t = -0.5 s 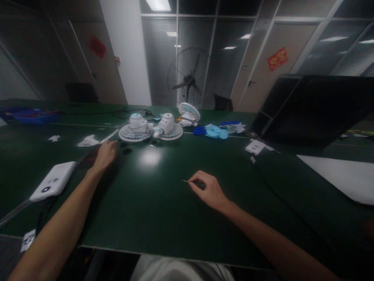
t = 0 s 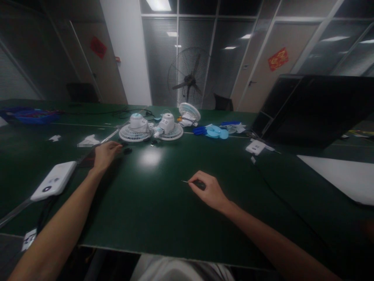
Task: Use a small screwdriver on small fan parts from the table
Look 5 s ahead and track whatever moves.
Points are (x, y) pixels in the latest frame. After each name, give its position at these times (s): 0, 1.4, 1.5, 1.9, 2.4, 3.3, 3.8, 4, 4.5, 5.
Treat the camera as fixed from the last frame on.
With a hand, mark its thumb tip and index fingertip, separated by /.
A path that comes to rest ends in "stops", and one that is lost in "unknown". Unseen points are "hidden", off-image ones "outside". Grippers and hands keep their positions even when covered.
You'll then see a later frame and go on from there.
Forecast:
small black fan part: (127, 151) (128, 149) (128, 149) (128, 149) (134, 153) (178, 182) (178, 182) (179, 182) (146, 153) (133, 150)

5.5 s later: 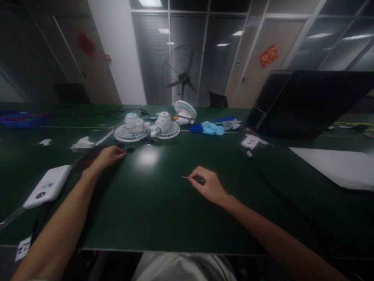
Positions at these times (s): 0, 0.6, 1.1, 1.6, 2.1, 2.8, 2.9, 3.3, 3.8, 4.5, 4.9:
small black fan part: (130, 150) (132, 149) (132, 149) (130, 148) (138, 151) (178, 180) (178, 180) (180, 181) (144, 155) (128, 151) (129, 151)
left hand: (127, 156)/(124, 155) (131, 148)/(129, 147) (131, 149)/(131, 148) (130, 149)/(129, 147) (139, 153)/(138, 152) (179, 185)/(180, 181) (179, 185)/(181, 182) (179, 186)/(181, 182) (145, 156)/(142, 155) (128, 153)/(126, 151) (129, 152)/(127, 151)

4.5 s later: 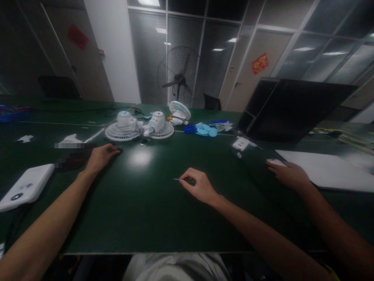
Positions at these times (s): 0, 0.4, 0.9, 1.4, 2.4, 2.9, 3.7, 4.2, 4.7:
small black fan part: (120, 150) (120, 150) (119, 151) (119, 151) (122, 150) (124, 151) (169, 179) (170, 180) (169, 182)
left hand: (120, 152)/(117, 150) (120, 152)/(118, 150) (110, 144)/(111, 143) unknown

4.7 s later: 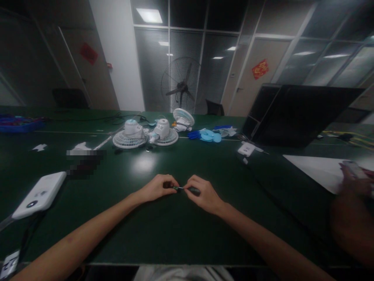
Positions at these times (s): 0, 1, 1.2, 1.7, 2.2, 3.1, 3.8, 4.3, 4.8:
small black fan part: (176, 189) (128, 157) (127, 157) (177, 187) (177, 187) (129, 157) (177, 188) (179, 189) (131, 157)
left hand: (177, 193)/(179, 189) (130, 158)/(130, 156) (128, 158)/(128, 156) (178, 191)/(180, 188) (178, 190)/(179, 187) (131, 159)/(130, 156) (178, 192)/(180, 188) (179, 194)/(180, 190) (132, 159)/(132, 156)

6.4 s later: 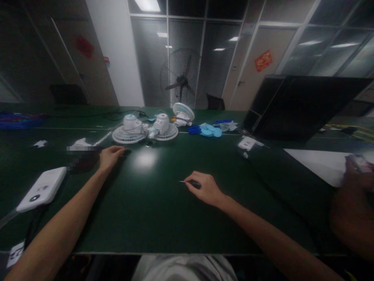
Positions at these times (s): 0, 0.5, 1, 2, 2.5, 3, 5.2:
small black screwdriver: (191, 183) (190, 182) (189, 182) (189, 179) (192, 178) (229, 150) hidden
small black fan part: (127, 151) (127, 151) (147, 159) (180, 186) (162, 165) (131, 153) (131, 152)
left hand: (126, 150)/(124, 149) (127, 151)/(125, 150) (147, 160)/(147, 157) (179, 190)/(182, 182) (162, 167)/(164, 164) (133, 154)/(131, 152) (130, 152)/(130, 150)
right hand: (188, 185)/(186, 183) (188, 184)/(186, 183) (187, 186)/(184, 182) (186, 183)/(183, 180) (188, 181)/(186, 177) (225, 153)/(227, 151) unknown

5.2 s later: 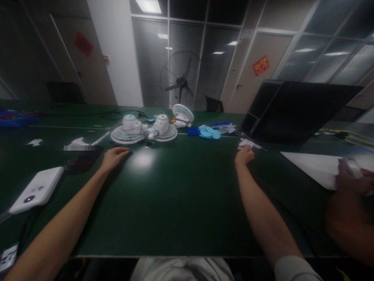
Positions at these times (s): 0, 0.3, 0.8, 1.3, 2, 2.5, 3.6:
small black screwdriver: hidden (241, 150) (194, 164) (187, 182) (186, 179) stops
small black fan part: (130, 152) (130, 153) (159, 167) (174, 181) (156, 162) (129, 152) (129, 152)
left hand: (129, 153)/(129, 151) (129, 153)/(128, 150) (157, 168)/(158, 167) (174, 185)/(175, 182) (155, 164)/(156, 162) (127, 153)/(124, 150) unknown

